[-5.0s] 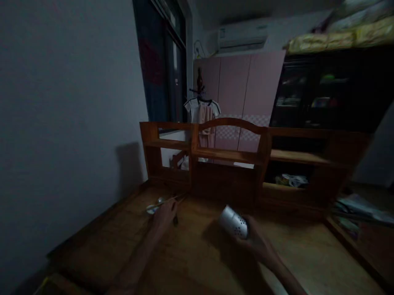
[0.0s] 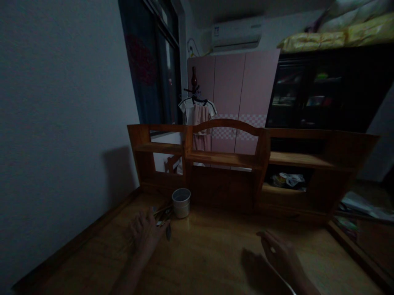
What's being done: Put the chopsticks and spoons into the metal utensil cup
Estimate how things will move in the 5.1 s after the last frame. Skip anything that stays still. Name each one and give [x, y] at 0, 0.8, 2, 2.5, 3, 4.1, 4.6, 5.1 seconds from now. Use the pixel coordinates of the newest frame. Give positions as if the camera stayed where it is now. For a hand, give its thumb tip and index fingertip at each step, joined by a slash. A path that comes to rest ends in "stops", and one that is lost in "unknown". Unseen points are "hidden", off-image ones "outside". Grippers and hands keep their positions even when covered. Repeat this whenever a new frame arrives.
bunch of wooden chopsticks: [160, 213] [160, 213] [160, 215] [158, 215] [150, 208] [213, 215] [220, 224] [218, 240]
white ceramic spoon: [160, 223] hidden hidden hidden [147, 245] [217, 250] [231, 255] [236, 243]
metal spoons: [153, 211] [153, 211] [154, 216] [156, 222] hidden [216, 213] [216, 212] [225, 226]
left hand: [165, 221]/[149, 209] [169, 224]/[152, 212] [155, 226]/[153, 218] [154, 226]/[152, 220] [148, 220]/[146, 216] [221, 215]/[217, 213] [225, 223]/[221, 219] [226, 226]/[225, 229]
right hand: [264, 240]/[256, 235] [258, 250]/[249, 248] [255, 252]/[246, 252] [254, 253]/[246, 253] [253, 255]/[245, 255] [245, 256]/[244, 258] [236, 266]/[236, 274] [247, 245]/[246, 255]

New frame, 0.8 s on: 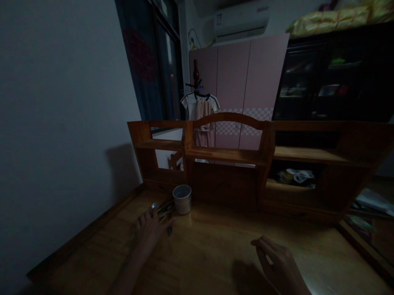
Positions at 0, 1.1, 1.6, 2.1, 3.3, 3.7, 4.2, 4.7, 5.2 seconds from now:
bunch of wooden chopsticks: [163, 210] [162, 211] [160, 211] [153, 204] [213, 213] [221, 222] [219, 237] [221, 236] [224, 244]
white ceramic spoon: hidden hidden hidden [151, 239] [217, 248] [232, 253] [237, 241] [244, 238] [247, 238]
metal spoons: [154, 208] [156, 212] [157, 217] hidden [215, 211] [216, 209] [226, 224] [233, 222] [238, 224]
left hand: [171, 219]/[154, 208] [158, 221]/[156, 214] [156, 221]/[155, 216] [150, 215]/[149, 212] [221, 213]/[218, 210] [226, 220]/[222, 216] [227, 224]/[226, 227] [232, 230]/[231, 236] [236, 237]/[236, 239]
right hand: [260, 249]/[251, 247] [258, 251]/[248, 250] [256, 252]/[248, 252] [255, 254]/[247, 253] [246, 256]/[245, 257] [236, 265]/[236, 272] [249, 244]/[248, 254] [256, 236]/[253, 244] [259, 235]/[254, 238]

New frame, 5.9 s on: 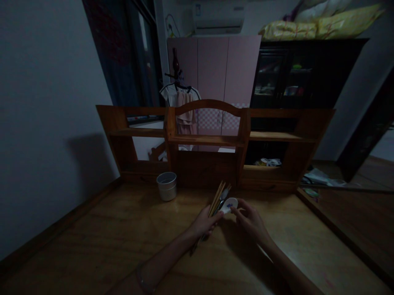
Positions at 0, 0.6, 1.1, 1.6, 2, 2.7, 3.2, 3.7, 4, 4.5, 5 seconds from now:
white ceramic spoon: [228, 206] [228, 206] [227, 207] [224, 207] [225, 206] [223, 208] [224, 209] [223, 217] [224, 216] [226, 215] [227, 214]
right hand: [234, 207]/[231, 204] [235, 208]/[234, 195] [231, 212]/[231, 196] [230, 213]/[232, 196] [229, 212]/[228, 211] [230, 212]/[228, 209] [232, 211]/[230, 202] [234, 210]/[230, 209] [236, 209]/[232, 208] [238, 208]/[234, 200] [238, 209]/[233, 201]

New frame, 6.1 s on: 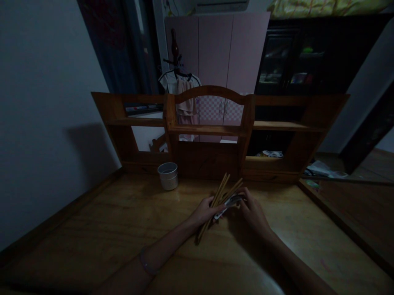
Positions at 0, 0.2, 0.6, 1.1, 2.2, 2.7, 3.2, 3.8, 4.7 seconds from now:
metal utensil cup: [168, 176] [168, 176] [168, 176] [168, 176] [168, 176] [168, 176] [164, 169] [237, 200] [249, 192]
bunch of wooden chopsticks: [214, 206] [214, 206] [213, 208] [211, 212] [202, 211] stops
metal spoons: [231, 201] [230, 201] [228, 205] [228, 203] [212, 215] stops
left hand: [226, 205]/[225, 204] [226, 206]/[224, 204] [225, 206]/[224, 204] [221, 204]/[218, 194] [211, 202]/[213, 194] [180, 171]/[147, 168] [175, 173]/[158, 168] [234, 216]/[230, 190] [211, 191]/[210, 185]
right hand: [239, 198]/[236, 195] [239, 199]/[235, 196] [235, 204]/[231, 198] [234, 202]/[231, 197] [229, 204]/[225, 197] [233, 201]/[228, 199] [236, 198]/[232, 200] [229, 213]/[237, 189] [241, 192]/[256, 181]

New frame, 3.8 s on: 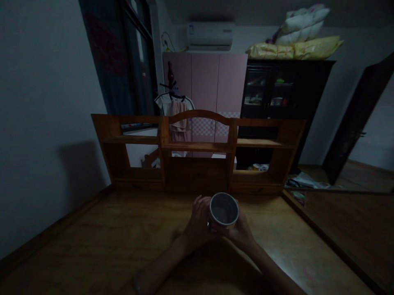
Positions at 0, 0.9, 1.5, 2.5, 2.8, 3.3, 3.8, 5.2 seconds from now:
metal utensil cup: [223, 212] [235, 204] stops
bunch of wooden chopsticks: [191, 225] [191, 225] [191, 225] [191, 225] [191, 225] [191, 225] [191, 225] [179, 225]
metal spoons: [203, 232] [203, 232] [203, 232] [196, 232] [197, 231] [197, 232] [196, 225] [196, 222]
left hand: [222, 229]/[218, 202] [202, 206]/[201, 199] [198, 210]/[199, 206] [201, 217]/[195, 217] [200, 217]/[195, 213] [195, 212]/[195, 211] [190, 211]/[191, 207] [194, 220]/[194, 220]
right hand: [216, 225]/[224, 201] [229, 205]/[242, 194] [232, 209]/[250, 193] [205, 230]/[199, 222] [204, 231]/[201, 222] [206, 226]/[201, 225] [205, 227]/[199, 217] [206, 225]/[200, 214]

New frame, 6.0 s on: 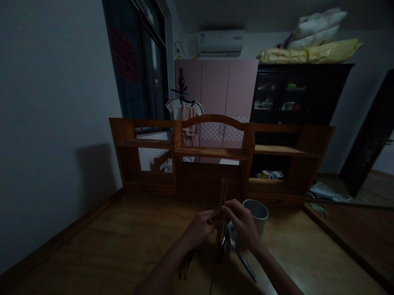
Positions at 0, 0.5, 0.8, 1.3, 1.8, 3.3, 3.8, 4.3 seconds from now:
bunch of wooden chopsticks: [222, 211] [225, 222] [225, 228] [216, 259] [213, 258] [219, 246] [222, 234] [224, 228]
left hand: [221, 221]/[223, 221] [221, 232]/[221, 229] [221, 231]/[222, 229] [199, 207]/[199, 211] [201, 215]/[202, 215] [211, 233]/[208, 232] [211, 205]/[215, 205] [216, 210]/[217, 206]
right hand: [224, 208]/[223, 209] [224, 211]/[222, 212] [222, 215]/[221, 215] [213, 230]/[221, 238] [215, 235]/[220, 245] [222, 219]/[223, 230] [221, 218]/[218, 220] [217, 224]/[214, 222]

